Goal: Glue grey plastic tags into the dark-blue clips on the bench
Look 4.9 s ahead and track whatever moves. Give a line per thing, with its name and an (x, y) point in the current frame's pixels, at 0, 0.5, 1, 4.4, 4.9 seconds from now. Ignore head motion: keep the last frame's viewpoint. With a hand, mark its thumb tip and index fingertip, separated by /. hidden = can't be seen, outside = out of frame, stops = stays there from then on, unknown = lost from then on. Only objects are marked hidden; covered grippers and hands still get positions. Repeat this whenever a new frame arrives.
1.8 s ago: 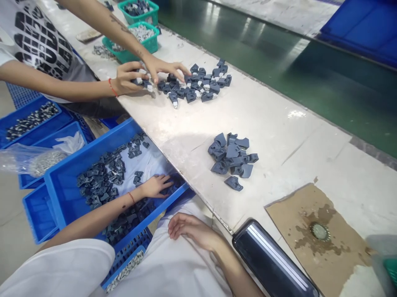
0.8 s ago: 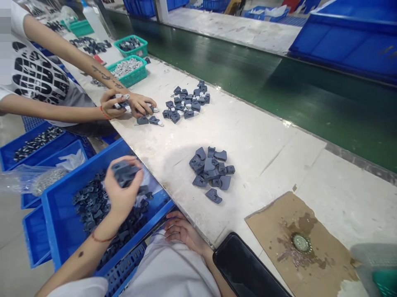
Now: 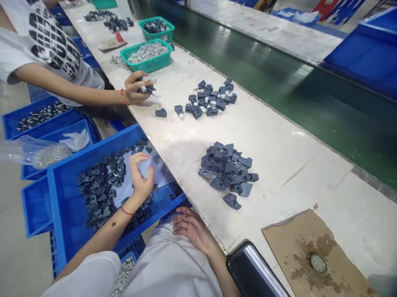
handful of dark-blue clips: hidden hidden hidden (140, 183) (225, 147)
left hand: (157, 168)/(160, 153) (178, 201)/(190, 190) (190, 195)/(196, 189) (155, 180)/(155, 183) (233, 154)/(237, 142)

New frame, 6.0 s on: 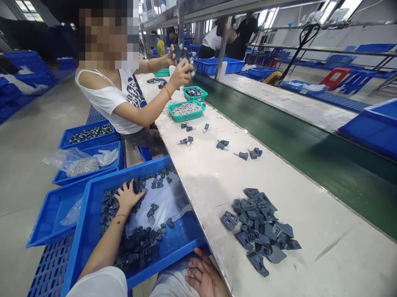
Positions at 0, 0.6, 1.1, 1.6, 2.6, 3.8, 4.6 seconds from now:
handful of dark-blue clips: hidden (149, 190) (154, 188) (154, 186) (185, 180) hidden hidden
left hand: (143, 189)/(133, 181) (150, 194)/(146, 187) (156, 193)/(151, 187) (158, 191)/(152, 186) (190, 181)/(188, 177) (165, 180)/(159, 173) (172, 183)/(169, 176)

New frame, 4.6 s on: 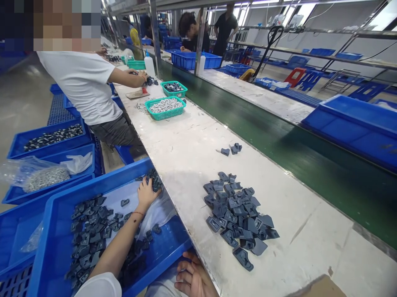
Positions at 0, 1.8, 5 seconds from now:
handful of dark-blue clips: (154, 181) (163, 187) hidden
left hand: (157, 186)/(152, 180) (171, 192)/(168, 173) unknown
right hand: (193, 263)/(185, 257) (195, 265)/(184, 258) outside

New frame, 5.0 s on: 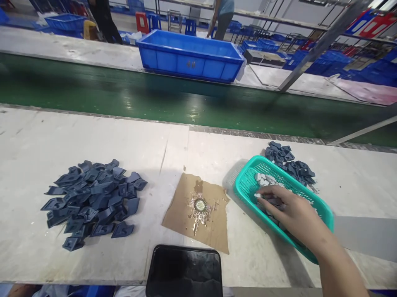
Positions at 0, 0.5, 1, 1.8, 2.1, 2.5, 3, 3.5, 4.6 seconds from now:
handful of dark-blue clips: hidden hidden (38, 212) (131, 172) hidden hidden hidden hidden hidden
grey plastic tag: (258, 196) (240, 194) (211, 192) (207, 193) (213, 190) (210, 194) (203, 206) stops
dark-blue clip: hidden hidden hidden hidden hidden (150, 189) (176, 213) (180, 212) (185, 215)
right hand: (257, 197)/(256, 197) (243, 192)/(233, 189) (208, 192)/(206, 191) (206, 197)/(204, 193) (211, 195)/(210, 192) (210, 198)/(204, 194) (207, 206)/(203, 206) (205, 210)/(200, 209) (204, 206)/(205, 204)

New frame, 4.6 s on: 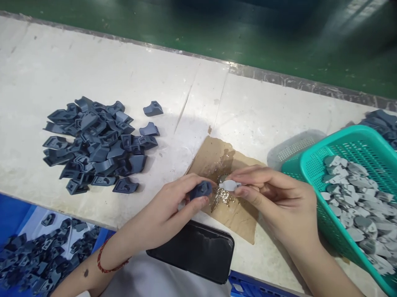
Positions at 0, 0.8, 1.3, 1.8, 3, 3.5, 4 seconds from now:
grey plastic tag: (228, 185) (215, 189) (216, 185) (215, 115) (213, 119) stops
dark-blue clip: (200, 191) (203, 192) (202, 190) (205, 117) (201, 119) stops
grey plastic tag: hidden hidden hidden hidden (263, 185) (224, 184) (221, 183)
left hand: (207, 197)/(216, 194) (208, 198)/(210, 205) (212, 195)/(219, 188) (203, 125)/(205, 112) (212, 198)/(222, 180) (208, 200)/(219, 180) (207, 200)/(214, 185)
right hand: (230, 186)/(235, 185) (218, 189)/(218, 193) (223, 186)/(215, 182) (339, 202)/(324, 202) (262, 186)/(245, 171) (231, 185)/(224, 188) (225, 188)/(220, 192)

